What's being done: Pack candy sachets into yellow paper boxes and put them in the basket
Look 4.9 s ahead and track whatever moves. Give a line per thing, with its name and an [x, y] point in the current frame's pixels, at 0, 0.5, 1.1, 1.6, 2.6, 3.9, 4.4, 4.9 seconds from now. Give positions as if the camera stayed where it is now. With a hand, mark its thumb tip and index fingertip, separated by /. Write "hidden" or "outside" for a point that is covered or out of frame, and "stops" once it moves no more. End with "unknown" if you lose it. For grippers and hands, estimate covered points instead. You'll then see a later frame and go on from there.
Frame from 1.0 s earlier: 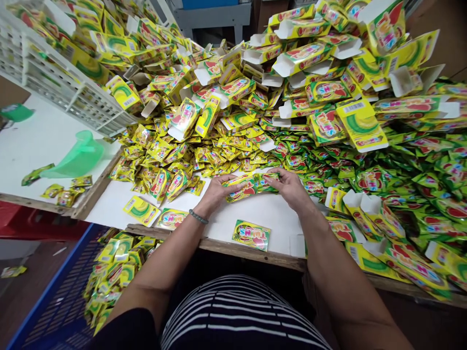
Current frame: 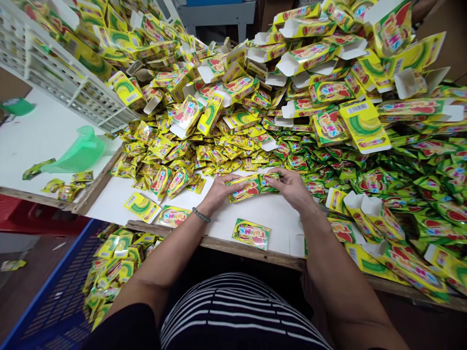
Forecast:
yellow paper candy box: [244, 189] [245, 195] [241, 190] [241, 191] [242, 194] [237, 193] [237, 192] [247, 203]
bunch of green and yellow candy sachets: [268, 181] [257, 179] hidden hidden hidden hidden hidden hidden
left hand: [248, 185]/[247, 181] [256, 190]/[253, 184] [246, 178]/[243, 175] [248, 183]/[243, 173] [248, 184]/[249, 178] [243, 180]/[243, 176] [241, 177]/[241, 175] [257, 191]/[252, 181]
right hand: [263, 178]/[264, 176] [254, 179]/[257, 176] [248, 179]/[250, 177] [250, 181]/[249, 169] [253, 180]/[250, 180] [249, 188]/[248, 184] [251, 187]/[247, 187] [260, 179]/[256, 187]

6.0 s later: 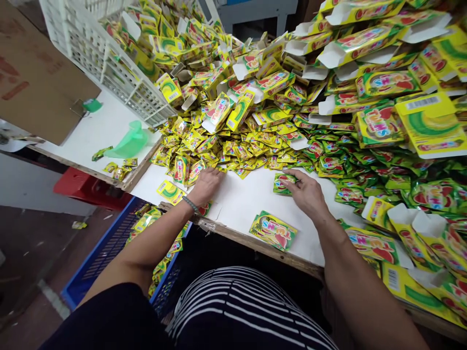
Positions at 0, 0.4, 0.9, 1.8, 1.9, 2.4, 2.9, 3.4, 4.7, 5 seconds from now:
yellow paper candy box: [201, 206] [201, 206] [201, 206] [261, 189] [263, 187] [263, 191] [261, 191] [259, 185] [257, 192] [273, 221]
bunch of green and yellow candy sachets: [285, 184] [272, 180] [274, 187] [283, 176] [286, 177] [279, 176] hidden hidden hidden hidden
left hand: [220, 179]/[223, 180] [269, 173]/[262, 174] [251, 200]/[252, 187] [276, 188]/[268, 183] [276, 187]/[268, 182] [277, 187]/[274, 182] [274, 186]/[268, 180] [269, 176]/[263, 169] [267, 176]/[263, 168] [290, 217]/[290, 177]
right hand: [281, 179]/[282, 172] [273, 179]/[278, 172] [273, 187]/[277, 180] [282, 174]/[285, 169] [283, 176]/[284, 172] [278, 177]/[278, 171] [271, 177]/[269, 184] [270, 177]/[267, 180] [268, 181]/[262, 176] [301, 163]/[300, 160]

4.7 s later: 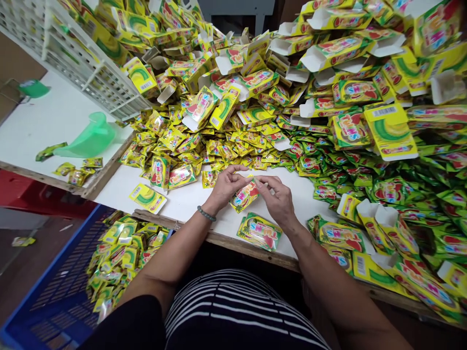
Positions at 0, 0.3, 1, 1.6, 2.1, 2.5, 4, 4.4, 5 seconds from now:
yellow paper candy box: [244, 195] [261, 224] stops
yellow paper candy box: [148, 198] [148, 198] [148, 198] [148, 198] [148, 198] [148, 198] [234, 188] [248, 189] [250, 192]
bunch of green and yellow candy sachets: hidden hidden [282, 175] [255, 181] [249, 181] [261, 189] [274, 181] [276, 178] [271, 179]
left hand: [255, 180]/[249, 171] [278, 221]/[275, 179] [248, 180]/[245, 180] [261, 182]/[254, 179] [256, 182]/[248, 179] [262, 183]/[254, 186] [231, 196]/[227, 178] [251, 200]/[242, 186] [260, 195]/[256, 188]
right hand: [256, 184]/[249, 180] [285, 166]/[283, 162] [284, 169]/[283, 170] [256, 178]/[261, 178] unknown

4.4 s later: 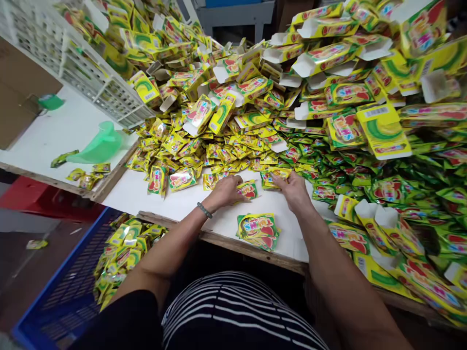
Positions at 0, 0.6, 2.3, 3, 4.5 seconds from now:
left hand: [250, 201]/[241, 187] [257, 195]/[254, 189] [255, 183]/[251, 177] unknown
right hand: [270, 175]/[273, 173] [260, 181]/[263, 175] [253, 177]/[253, 175] [254, 180]/[251, 172] [250, 184]/[246, 175]

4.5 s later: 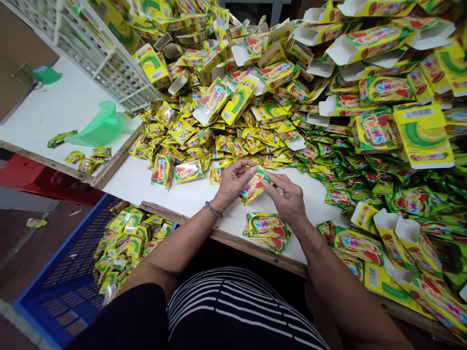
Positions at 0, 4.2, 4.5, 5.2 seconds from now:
left hand: [260, 170]/[257, 166] [167, 228]/[163, 219] [132, 248]/[126, 246] [127, 252]/[124, 246]

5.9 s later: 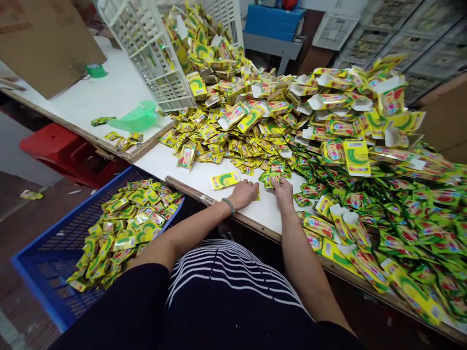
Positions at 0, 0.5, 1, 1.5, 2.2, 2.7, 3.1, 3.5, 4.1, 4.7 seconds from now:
yellow paper candy box: [225, 181] [225, 181] [225, 181] [225, 181] [236, 170] [249, 159] [256, 169] stops
bunch of green and yellow candy sachets: [270, 180] [266, 175] [259, 176] [265, 173] [266, 176] [273, 165] [275, 170] [278, 169] [271, 168] [271, 166]
left hand: [256, 194]/[256, 187] [257, 165]/[249, 170] [259, 170]/[251, 170] [263, 170]/[253, 172] [239, 181]/[238, 169] [247, 152]/[245, 154] [249, 166]/[253, 168] [259, 175]/[256, 171] [261, 174]/[258, 173] [261, 171]/[259, 168]
right hand: [270, 177]/[271, 180] [266, 173]/[266, 172] [263, 172]/[264, 172] [266, 169]/[265, 173] [263, 173]/[265, 172] [273, 162]/[274, 160] [269, 168]/[271, 167] [274, 165]/[276, 165] [262, 168]/[265, 169] [266, 164]/[268, 168]

